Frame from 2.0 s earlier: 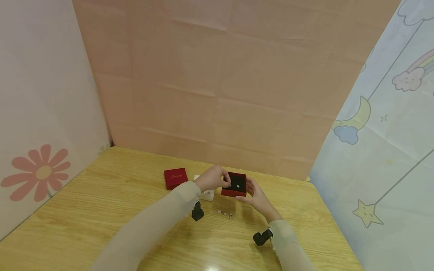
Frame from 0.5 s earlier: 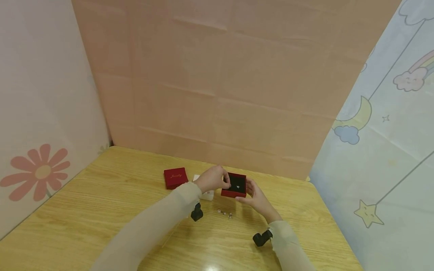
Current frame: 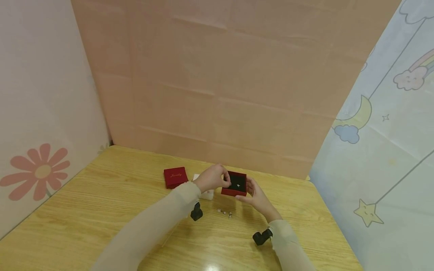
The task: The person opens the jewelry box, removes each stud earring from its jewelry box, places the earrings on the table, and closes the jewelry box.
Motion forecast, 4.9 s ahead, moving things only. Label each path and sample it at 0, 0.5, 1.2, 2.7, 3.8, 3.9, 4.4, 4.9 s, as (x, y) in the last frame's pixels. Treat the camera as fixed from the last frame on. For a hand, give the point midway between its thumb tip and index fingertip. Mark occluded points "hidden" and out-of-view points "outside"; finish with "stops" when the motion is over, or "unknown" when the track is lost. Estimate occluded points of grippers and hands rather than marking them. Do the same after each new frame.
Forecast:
small silver stud earring: (230, 184) (231, 182) (231, 180) (210, 199) (206, 210) (206, 210) (206, 210) hidden
left hand: (232, 188) (233, 186) (233, 184) (211, 203) (207, 214) (207, 215) (206, 214) (210, 205)

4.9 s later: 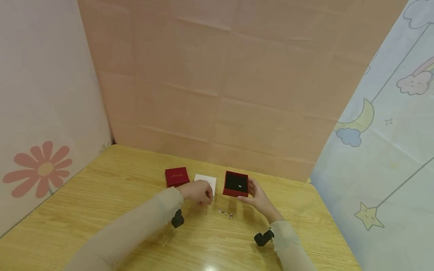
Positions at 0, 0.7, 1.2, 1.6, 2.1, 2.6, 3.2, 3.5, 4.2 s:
left hand: (212, 206) (227, 172) (239, 178) (241, 185) (243, 187) stops

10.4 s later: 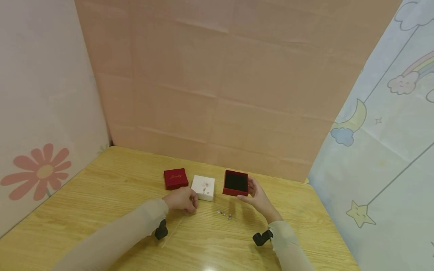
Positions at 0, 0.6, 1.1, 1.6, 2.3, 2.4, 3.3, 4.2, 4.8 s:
red jewelry box lid: (176, 178) (176, 178) (176, 178) (176, 178) (175, 173) (175, 173) (179, 168) (223, 160) (229, 173)
red jewelry box base with black insert: (235, 183) (235, 183) (234, 184) (231, 180) (231, 180) (232, 180) (231, 181) (229, 182) (228, 187)
left hand: (197, 213) (197, 203) (192, 171) (181, 160) (178, 174) (178, 175) (181, 173) (229, 167) (235, 177)

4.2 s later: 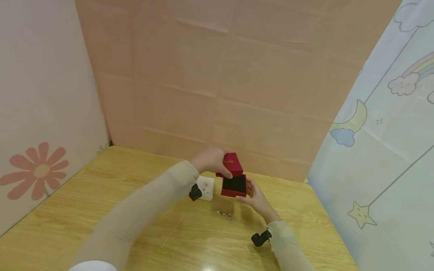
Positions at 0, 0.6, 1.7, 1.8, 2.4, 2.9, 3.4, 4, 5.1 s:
red jewelry box lid: (231, 165) (237, 178) (236, 182) (236, 182) (236, 182) (236, 184) (235, 184) (234, 183) (232, 182)
red jewelry box base with black insert: (234, 186) (233, 192) (229, 194) (229, 194) (228, 194) (229, 195) (228, 194) (227, 194) (232, 194)
left hand: (234, 171) (241, 181) (241, 184) (241, 184) (240, 185) (241, 187) (240, 186) (239, 186) (198, 169)

